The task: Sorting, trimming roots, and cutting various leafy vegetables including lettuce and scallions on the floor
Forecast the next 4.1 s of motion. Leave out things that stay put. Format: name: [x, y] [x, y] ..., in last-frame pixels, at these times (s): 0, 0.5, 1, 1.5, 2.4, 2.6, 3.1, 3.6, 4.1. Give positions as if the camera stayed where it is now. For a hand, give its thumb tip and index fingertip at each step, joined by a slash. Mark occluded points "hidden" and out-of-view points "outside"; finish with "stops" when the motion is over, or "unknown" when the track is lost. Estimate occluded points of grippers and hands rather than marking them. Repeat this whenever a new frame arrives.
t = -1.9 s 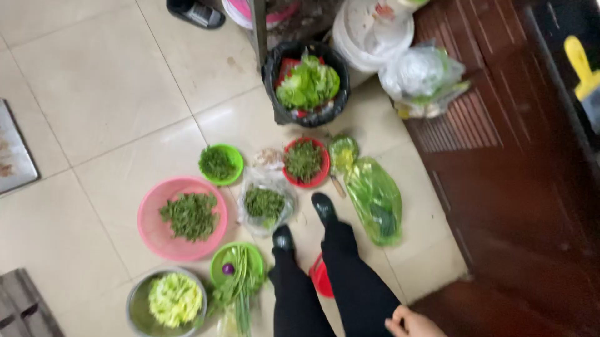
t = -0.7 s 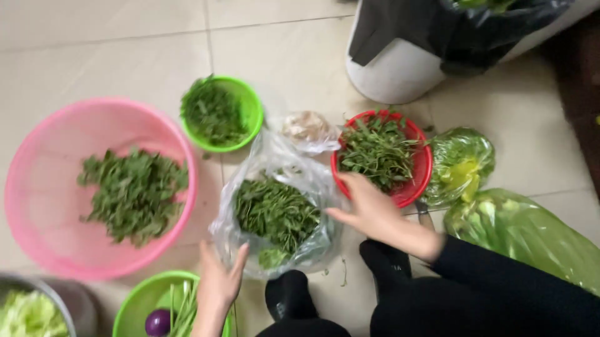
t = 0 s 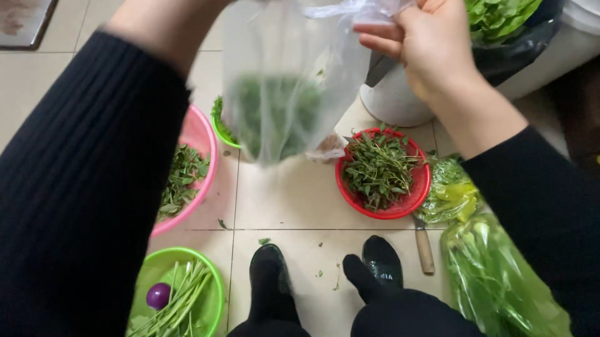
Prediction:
clear plastic bag of herbs: [286, 84] [366, 55] [343, 28] stops
long green bag of scallions: [497, 281] [497, 281] [497, 281] [497, 281] [497, 281] [497, 281] [497, 281] [524, 277] [497, 252]
right hand: [394, 14]/[377, 0] [348, 93]/[352, 70] [331, 257]/[312, 208] [294, 227]/[280, 219] [343, 181]/[335, 174] [397, 147]/[398, 139] [506, 294]/[516, 293] outside/[597, 221] [493, 200]/[498, 199]

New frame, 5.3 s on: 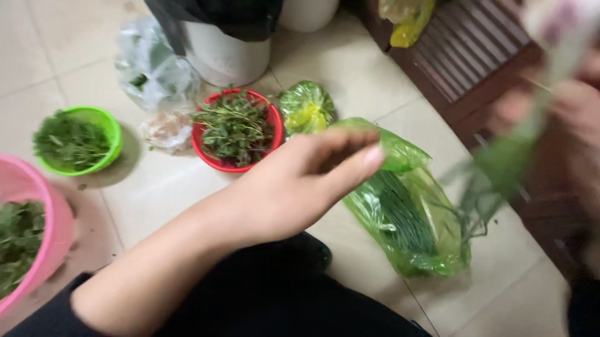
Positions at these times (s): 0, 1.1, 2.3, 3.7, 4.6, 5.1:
scallion with purple-tinged bulb: [525, 126] outside [64, 212] [181, 199] [188, 209] [172, 224]
wooden-handled knife: hidden [290, 183] [317, 159] [202, 128] [202, 124] [230, 117]
left hand: [369, 159]/[365, 145] outside [55, 139]/[86, 148] [206, 150]/[213, 148] [220, 153]/[224, 148] [197, 155]/[202, 150]
right hand: [532, 91]/[525, 73] [288, 199]/[297, 186] [316, 188]/[313, 182] [222, 160]/[230, 130] [230, 154]/[238, 139] [253, 120]/[261, 125]

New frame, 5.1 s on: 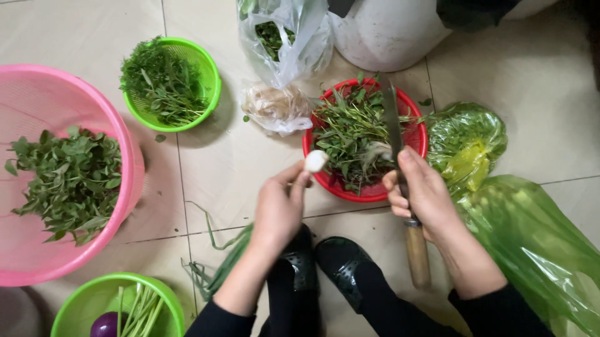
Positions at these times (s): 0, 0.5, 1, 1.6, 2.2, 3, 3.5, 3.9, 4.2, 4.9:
long green bag of scallions: [530, 253] [530, 253] [530, 253] [576, 284] [574, 271] [562, 255] [540, 264] [534, 265] [522, 242] [522, 242]
scallion with purple-tinged bulb: [246, 242] [207, 208] [219, 193] stops
scallion with slim white bulb: hidden hidden hidden hidden hidden hidden [570, 269] outside hidden [167, 262]
wooden-handled knife: [403, 173] [401, 204] [413, 235] outside outside outside outside outside outside [395, 202]
left hand: [304, 174]/[307, 161] [239, 170]/[227, 146] [292, 234]/[295, 228] [502, 271]/[499, 274] outside outside [591, 245]/outside outside unknown
right hand: [404, 149]/[397, 142] [408, 215]/[421, 182] [391, 247]/[416, 224] [587, 299]/[592, 309] outside [499, 204]/[503, 204] [551, 267]/[555, 257] outside unknown

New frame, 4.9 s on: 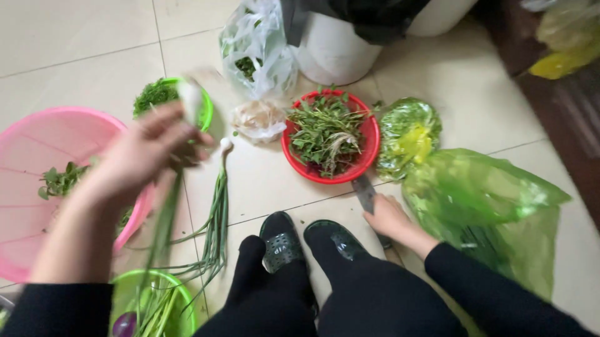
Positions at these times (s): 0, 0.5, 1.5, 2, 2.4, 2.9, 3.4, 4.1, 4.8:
scallion with slim white bulb: [173, 192] [255, 193] [252, 193] [250, 191] [251, 190] [250, 207] [207, 189] [228, 197] [214, 202]
wooden-handled knife: [368, 201] [390, 229] [315, 162] [310, 160] [310, 157] [337, 181] [320, 188] [307, 189] [270, 187]
left hand: [187, 125]/[202, 119] [289, 143]/[298, 152] [295, 153]/[296, 146] [294, 152]/[294, 144] [294, 153]/[296, 143] [287, 162]/[288, 156] [212, 157]/[212, 155] [229, 170]/[220, 170] [137, 194]/[130, 189]
right hand: [366, 216]/[374, 206] [386, 251]/[402, 220] [309, 162]/[311, 136] [309, 162]/[310, 138] [311, 158]/[311, 143] [319, 138]/[320, 134] [319, 199]/[326, 169] [319, 210]/[326, 182] [265, 212]/[263, 211]

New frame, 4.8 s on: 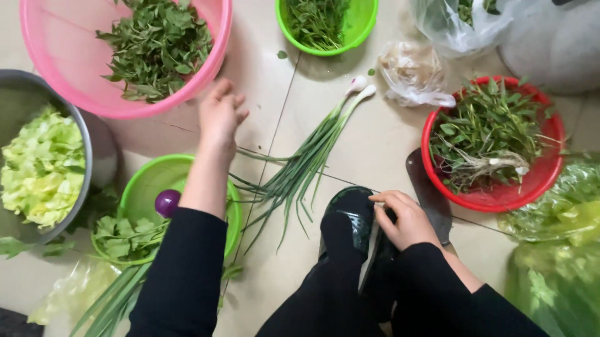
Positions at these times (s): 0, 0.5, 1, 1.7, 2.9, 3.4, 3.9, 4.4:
scallion with purple-tinged bulb: [305, 154] [304, 153] [348, 162] [373, 112] [289, 124] [286, 127] [290, 132] [283, 135]
scallion with slim white bulb: [317, 157] [313, 155] [357, 163] [389, 115] [297, 125] [297, 128] [299, 132] [291, 132]
wooden-handled knife: [433, 206] [433, 206] [433, 206] [433, 206] [433, 206] [447, 227] [396, 229] [321, 231]
left hand: [238, 99]/[230, 84] [334, 142]/[322, 120] [368, 167]/[359, 143] [412, 103]/[427, 113] [309, 140]/[309, 153] [297, 188]/[309, 195] [293, 204]/[311, 211] [293, 229]/[302, 235]
right hand: [375, 210]/[373, 206] [366, 205]/[359, 198] [376, 125]/[362, 125] [418, 152]/[388, 115] [419, 239]/[420, 227] [457, 278]/[464, 260] unknown

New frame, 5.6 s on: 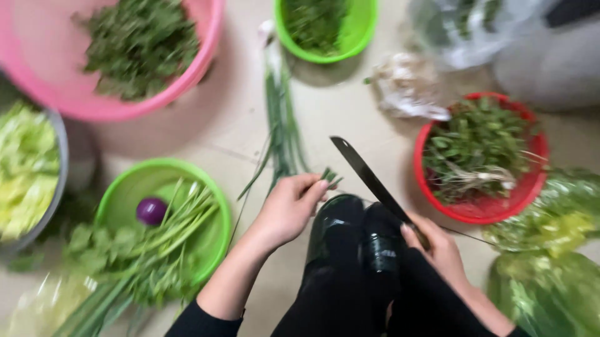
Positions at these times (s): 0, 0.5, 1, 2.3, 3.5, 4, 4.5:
scallion with purple-tinged bulb: [277, 112] [277, 112] [277, 112] [223, 152] [279, 213] [259, 170] [239, 160]
scallion with slim white bulb: [288, 117] [288, 117] [288, 117] [229, 155] [289, 219] [264, 178] [243, 166]
wooden-handled knife: [384, 197] [458, 217] [413, 196] [419, 185] [419, 185] [419, 212] [415, 230]
left hand: [325, 188]/[330, 198] [523, 167]/[525, 148] [296, 103]/[301, 96] [228, 132]/[243, 125] [305, 218]/[310, 195] [293, 174]/[276, 160] [285, 148]/[281, 149]
right hand: [404, 235]/[402, 216] [407, 259]/[404, 241] [403, 252]/[403, 235] [327, 94]/[327, 96] [343, 144]/[333, 141] [407, 262]/[428, 242] [415, 279]/[425, 259]

